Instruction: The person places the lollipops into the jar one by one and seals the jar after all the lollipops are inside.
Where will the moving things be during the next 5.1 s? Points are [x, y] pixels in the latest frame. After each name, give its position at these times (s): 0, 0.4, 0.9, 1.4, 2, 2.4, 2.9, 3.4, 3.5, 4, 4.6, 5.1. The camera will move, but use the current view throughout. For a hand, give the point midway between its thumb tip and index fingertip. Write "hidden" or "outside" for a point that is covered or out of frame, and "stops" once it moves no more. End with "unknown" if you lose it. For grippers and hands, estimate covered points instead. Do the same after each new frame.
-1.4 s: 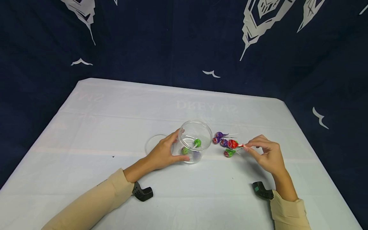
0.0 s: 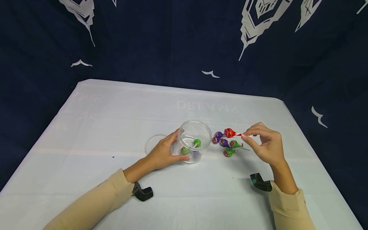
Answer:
red lollipop: [230, 133] [228, 130] [220, 126] [211, 127] [201, 128] [195, 131] [185, 143] stops
right hand: [247, 137] [246, 134] [239, 130] [230, 129] [218, 128] [211, 127] [219, 129] [224, 133] [226, 134] [234, 134] [236, 133] [236, 132]

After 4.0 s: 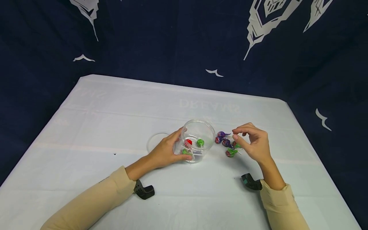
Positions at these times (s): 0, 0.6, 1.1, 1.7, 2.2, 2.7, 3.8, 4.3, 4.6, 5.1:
purple lollipop: [221, 135] [221, 135] [221, 135] [221, 135] [221, 135] [221, 135] [225, 130] [227, 126] [227, 124] [226, 123]
right hand: [238, 135] [240, 134] [240, 132] [238, 135] [238, 136] [238, 137] [240, 132] [243, 128] [244, 127] [244, 125]

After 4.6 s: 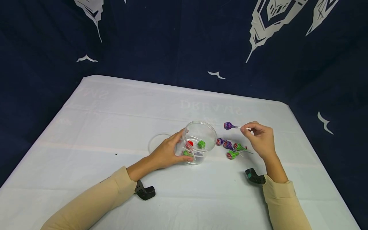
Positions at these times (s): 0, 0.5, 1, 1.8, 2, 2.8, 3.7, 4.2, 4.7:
purple lollipop: [229, 126] [228, 125] [226, 123] [218, 125] [216, 125] [195, 144] stops
right hand: [246, 129] [246, 127] [246, 126] [237, 123] [235, 124] [221, 125] [227, 127] unknown

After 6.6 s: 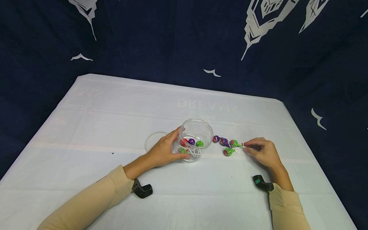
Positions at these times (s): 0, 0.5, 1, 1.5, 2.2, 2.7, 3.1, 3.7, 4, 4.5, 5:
green lollipop: [234, 144] [234, 143] [234, 143] [235, 142] [234, 139] [231, 139] [231, 136] [229, 133] [229, 131] [225, 127] [217, 127]
right hand: [248, 147] [248, 148] [248, 147] [248, 146] [248, 145] [246, 144] [247, 142] [245, 138] [246, 136] [242, 132] unknown

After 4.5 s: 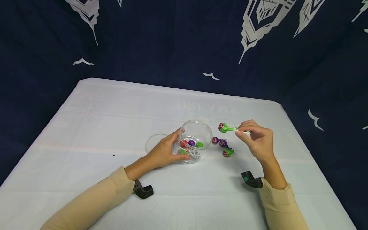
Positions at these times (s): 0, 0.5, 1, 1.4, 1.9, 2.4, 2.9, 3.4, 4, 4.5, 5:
green lollipop: [224, 128] [216, 127] [209, 127] [202, 129] [190, 148] stops

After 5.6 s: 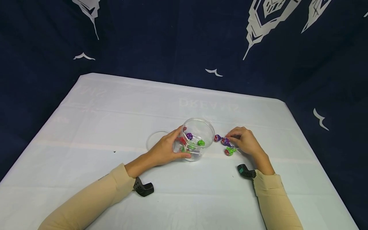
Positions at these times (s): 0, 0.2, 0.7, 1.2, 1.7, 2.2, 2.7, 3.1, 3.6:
purple lollipop: [217, 138] [217, 137] [217, 136] [218, 132] [218, 129] [218, 127] [219, 124] [221, 122] [222, 121]
right hand: [231, 138] [231, 138] [231, 137] [231, 135] [232, 132] [233, 131] [234, 128] [236, 126] [237, 125]

